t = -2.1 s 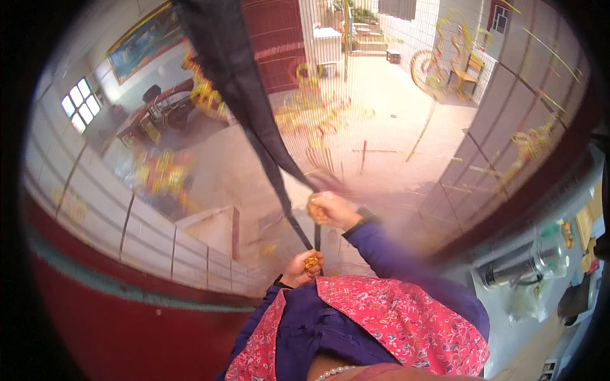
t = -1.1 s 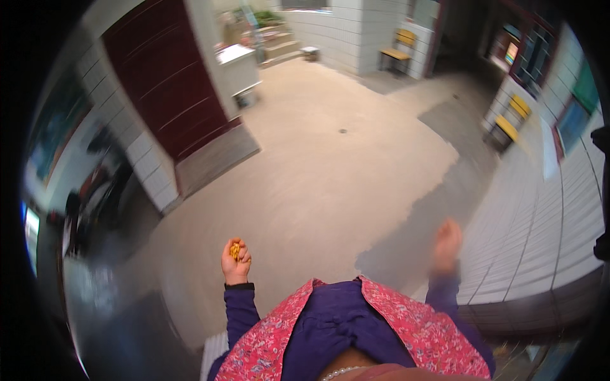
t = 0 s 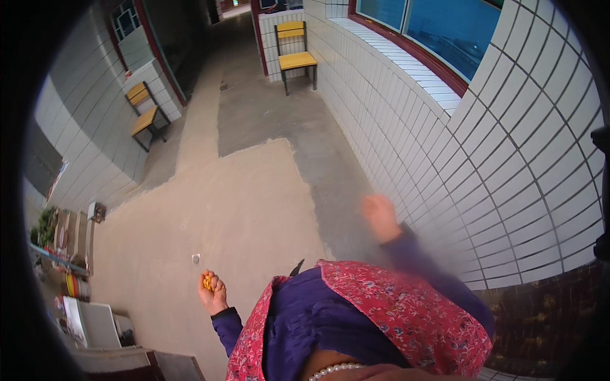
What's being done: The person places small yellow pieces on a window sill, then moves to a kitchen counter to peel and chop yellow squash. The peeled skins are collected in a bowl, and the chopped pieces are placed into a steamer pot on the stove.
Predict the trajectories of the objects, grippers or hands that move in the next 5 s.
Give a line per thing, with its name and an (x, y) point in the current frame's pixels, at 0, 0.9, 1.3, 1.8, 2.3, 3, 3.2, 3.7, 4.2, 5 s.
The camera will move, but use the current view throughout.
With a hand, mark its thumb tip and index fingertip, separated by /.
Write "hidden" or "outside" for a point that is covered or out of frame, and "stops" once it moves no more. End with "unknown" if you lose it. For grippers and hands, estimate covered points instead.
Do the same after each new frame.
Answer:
handful of yellow squash seeds: (207, 282) (279, 88) (310, 27) (345, 7) (359, 9) (362, 15) stops
left hand: (200, 274)/(205, 272) (275, 86)/(280, 86) (305, 32)/(308, 32) (340, 12)/(345, 11) (356, 13)/(363, 15) (357, 11)/(361, 14) (352, 10)/(356, 14) (351, 17)/(352, 17) (352, 15)/(355, 15) (355, 20)/(357, 18)
right hand: (370, 200)/(368, 202) (375, 143)/(374, 146) (380, 192)/(383, 195) (374, 137)/(372, 141) (360, 124)/(357, 128) (354, 129)/(352, 133) stops

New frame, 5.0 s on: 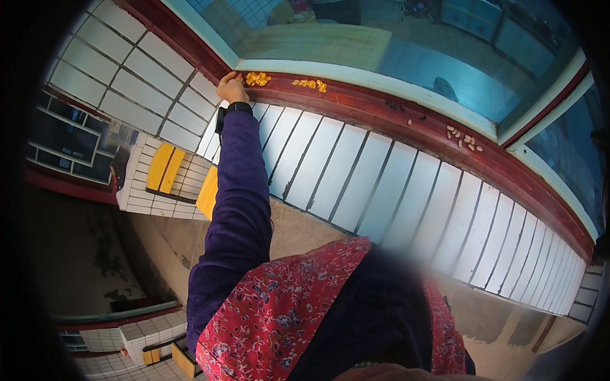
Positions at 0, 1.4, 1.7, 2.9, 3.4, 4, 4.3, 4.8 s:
left hand: (235, 80)/(234, 73) (224, 82)/(224, 65) (236, 57)/(241, 49) (241, 44)/(241, 64) (244, 66)/(252, 68) (232, 67)/(269, 64) (237, 77)/(249, 75) (251, 79)/(252, 73)
right hand: (422, 277)/(422, 281) (419, 272)/(418, 275) (417, 273)/(416, 276) (416, 277)/(414, 279) (473, 304)/(466, 303) (264, 93)/(254, 87) (284, 84)/(275, 75) (309, 99)/(299, 87)

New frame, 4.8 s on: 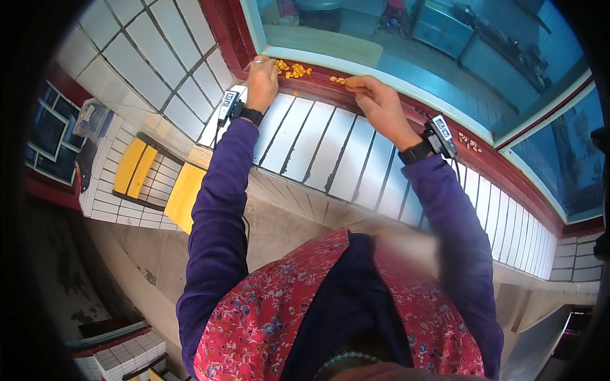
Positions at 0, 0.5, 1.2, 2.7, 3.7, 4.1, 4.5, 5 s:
left hand: (276, 68)/(278, 62) (280, 71)/(284, 67) (289, 90)/(286, 90) (292, 117)/(295, 124) (538, 310)/(532, 316) (537, 325)/(534, 329) (547, 325)/(545, 328) (572, 294)/(571, 297)
right hand: (360, 96)/(349, 83) (382, 122)/(372, 108) (368, 132)/(361, 125) (464, 206)/(457, 207) (517, 358)/(519, 346) (501, 373)/(502, 370) (520, 361)/(523, 360) (553, 318)/(555, 316)

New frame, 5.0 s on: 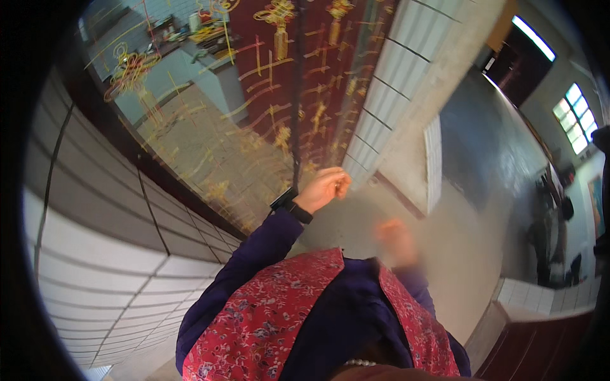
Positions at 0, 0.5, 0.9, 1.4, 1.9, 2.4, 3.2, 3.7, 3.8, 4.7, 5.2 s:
mesh door curtain with gold pattern: (291, 110) (267, 80) (356, 61) hidden hidden hidden hidden hidden hidden hidden hidden
left hand: (341, 175)/(346, 183) (275, 88)/(276, 92) (124, 121)/(126, 117) (154, 90)/(160, 87) (129, 118)/(135, 114) (143, 69)/(149, 68) (191, 34)/(198, 35) (201, 36)/(197, 38) (205, 35)/(201, 37) (225, 48)/(226, 48) (223, 52)/(224, 54)
right hand: (390, 236)/(390, 228) (327, 131)/(321, 127) (296, 62)/(294, 59) (237, 68)/(236, 68) (200, 57)/(199, 57) (213, 43)/(212, 46) (231, 41)/(230, 44) (228, 38)/(226, 39) (232, 42)/(230, 43) (222, 46)/(223, 46) (226, 54)/(225, 54)

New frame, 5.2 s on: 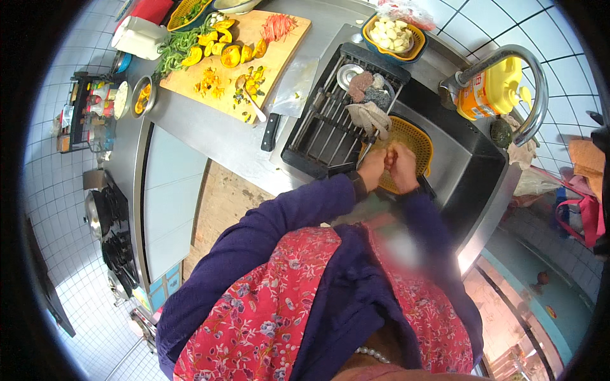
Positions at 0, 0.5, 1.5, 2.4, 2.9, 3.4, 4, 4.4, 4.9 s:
metal spoon: (253, 103) (253, 103) (249, 82) (215, 67) (199, 65) (207, 67) (211, 98) (227, 77) (225, 71)
round yellow squash piece with green skin: (231, 56) (231, 56) (227, 58) (216, 63) (205, 66) (207, 68) (209, 74) (217, 72) (209, 70)
left hand: (385, 150)/(392, 156) (398, 177)/(405, 164) (240, 57)/(238, 61) (224, 69)/(232, 58) (213, 59)/(220, 55) (213, 54)/(222, 56) (221, 59)/(227, 66) (226, 58)/(234, 60) (219, 59)/(226, 56)
right hand: (393, 148)/(389, 149) (401, 155)/(395, 155) (260, 89)/(261, 84) (222, 74)/(225, 72) (207, 72)/(209, 69) (213, 73)/(215, 69) (214, 83)/(211, 83) (229, 79)/(226, 80) (230, 76)/(235, 76)

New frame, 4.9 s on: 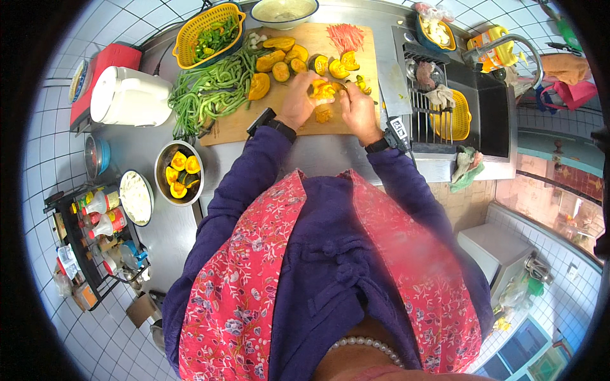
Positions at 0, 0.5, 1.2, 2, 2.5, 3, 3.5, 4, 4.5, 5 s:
metal spoon: (338, 89) (333, 91) (327, 93) (320, 90) (311, 93) (326, 97) (337, 87) (325, 99) (299, 106) (294, 95)
round yellow squash piece with green skin: (322, 90) (324, 87) (318, 91) (307, 93) (303, 95) (294, 93) (186, 153) (189, 163) stops
oblong yellow squash piece: (258, 86) (258, 86) (258, 86) (258, 86) (258, 86) (258, 86) (258, 86) (263, 90) (268, 94) (282, 92)
left hand: (315, 78)/(319, 74) (315, 82)/(317, 74) (316, 89)/(320, 80) (304, 89)/(304, 86) (294, 84)/(301, 82) (286, 85)/(286, 82) (196, 147)/(191, 142) (265, 83)/(262, 75) (264, 86)/(256, 84) (268, 84)/(278, 79)
right hand: (341, 93)/(346, 93) (336, 97)/(339, 95) (324, 98)/(322, 91) (322, 93)/(324, 85) (303, 99)/(304, 80) (318, 107)/(317, 104) (337, 93)/(338, 88) (325, 101)/(330, 101) (299, 108)/(306, 111) (297, 97)/(305, 99)

